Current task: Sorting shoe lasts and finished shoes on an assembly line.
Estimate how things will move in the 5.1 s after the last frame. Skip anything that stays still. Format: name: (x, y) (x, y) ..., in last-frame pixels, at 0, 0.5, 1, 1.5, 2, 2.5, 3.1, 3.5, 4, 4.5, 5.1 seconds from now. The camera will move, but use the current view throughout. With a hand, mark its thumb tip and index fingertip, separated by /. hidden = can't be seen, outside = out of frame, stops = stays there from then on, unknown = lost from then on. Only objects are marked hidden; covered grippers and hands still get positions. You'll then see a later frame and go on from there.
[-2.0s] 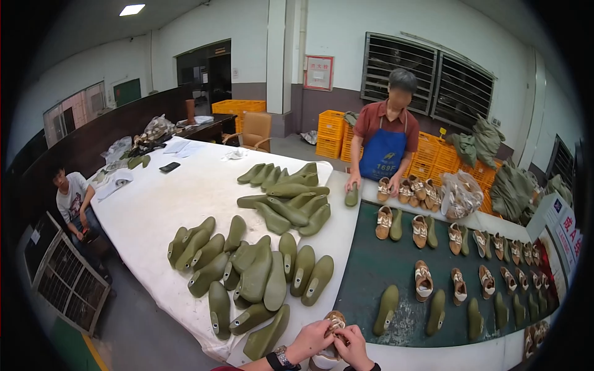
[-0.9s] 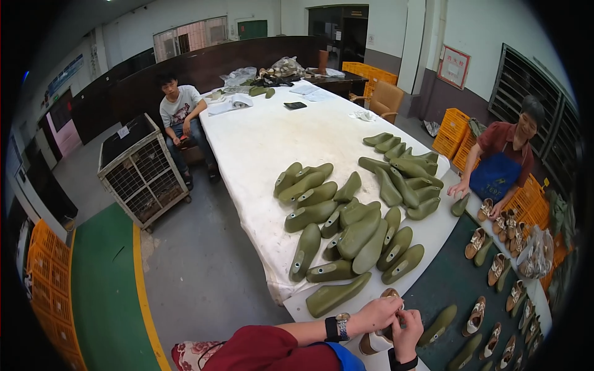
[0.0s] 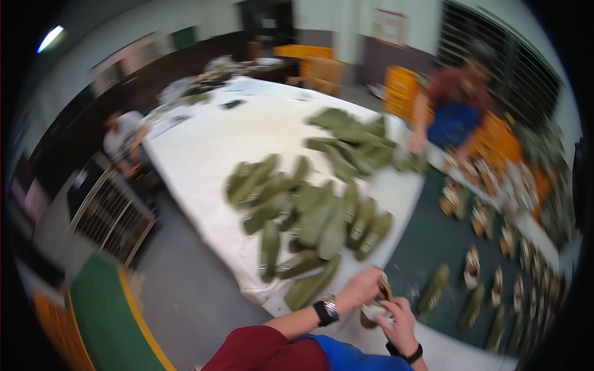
brown and white sneaker: (376, 301) (455, 226) hidden hidden hidden hidden hidden hidden hidden hidden hidden
left hand: (376, 282)/(379, 278) (358, 292)/(361, 280) (367, 322)/(376, 312) outside outside unknown
right hand: (376, 318)/(383, 305) (431, 255)/(435, 252) (422, 294)/(422, 288) unknown

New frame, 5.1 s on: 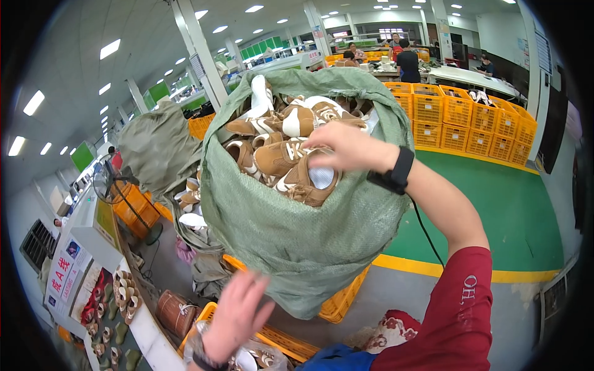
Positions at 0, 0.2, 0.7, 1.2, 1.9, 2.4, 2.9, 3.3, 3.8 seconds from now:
green woven sack of shoes: (302, 213) (302, 213) (314, 214) (311, 217) (304, 219) (290, 231) (298, 215) (297, 215) (292, 215)
brown and white sneaker: (308, 181) (316, 178) (289, 133) (272, 115) (247, 123) hidden hidden hidden hidden
brown and white sneaker: (280, 156) (280, 156) (280, 156) (280, 156) (247, 183) (223, 187) (247, 97) (244, 117) hidden
brown and white sneaker: hidden hidden hidden hidden hidden hidden (278, 162) (261, 169) (290, 109)
left hand: (270, 306)/(267, 279) (297, 230)/(291, 190) (274, 255)/(274, 245) (248, 249)/(249, 239) (256, 258)/(262, 246) (240, 237)/(222, 214) (233, 244)/(235, 229) (236, 242)/(237, 240) (242, 246)/(244, 246)
right hand: (315, 161)/(307, 149) (333, 159)/(326, 154) (347, 122)/(340, 116) (292, 99)/(287, 90) (268, 157)/(270, 153) (270, 183)/(270, 161) (278, 96)/(282, 80) (248, 181)/(233, 165) (269, 134)/(264, 134)

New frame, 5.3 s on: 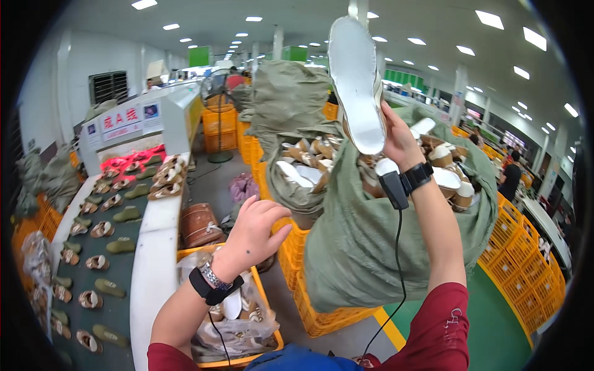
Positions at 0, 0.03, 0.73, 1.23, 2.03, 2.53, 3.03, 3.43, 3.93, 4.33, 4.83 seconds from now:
brown and white sneaker: (357, 85) (350, 89) outside hidden hidden hidden hidden hidden hidden hidden hidden
left hand: (285, 229)/(284, 216) (279, 231)/(278, 217) outside/(119, 367) unknown
right hand: (380, 104)/(364, 102) (372, 107)/(355, 106) outside/(126, 369) unknown

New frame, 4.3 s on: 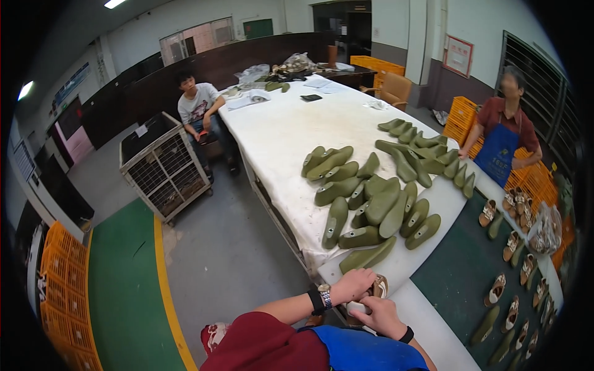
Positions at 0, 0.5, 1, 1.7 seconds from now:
brown and white sneaker: (368, 297) (359, 276) (349, 260) (378, 261)
olive green shoe last: (368, 256) (368, 256) (372, 255) (396, 280)
left hand: (367, 289)/(372, 279) (351, 265)/(354, 260) (339, 251)/(344, 242) (371, 251)/(376, 245)
right hand: (354, 313)/(362, 306) (383, 289)/(385, 277) (361, 270)/(364, 258) (389, 287)/(394, 273)

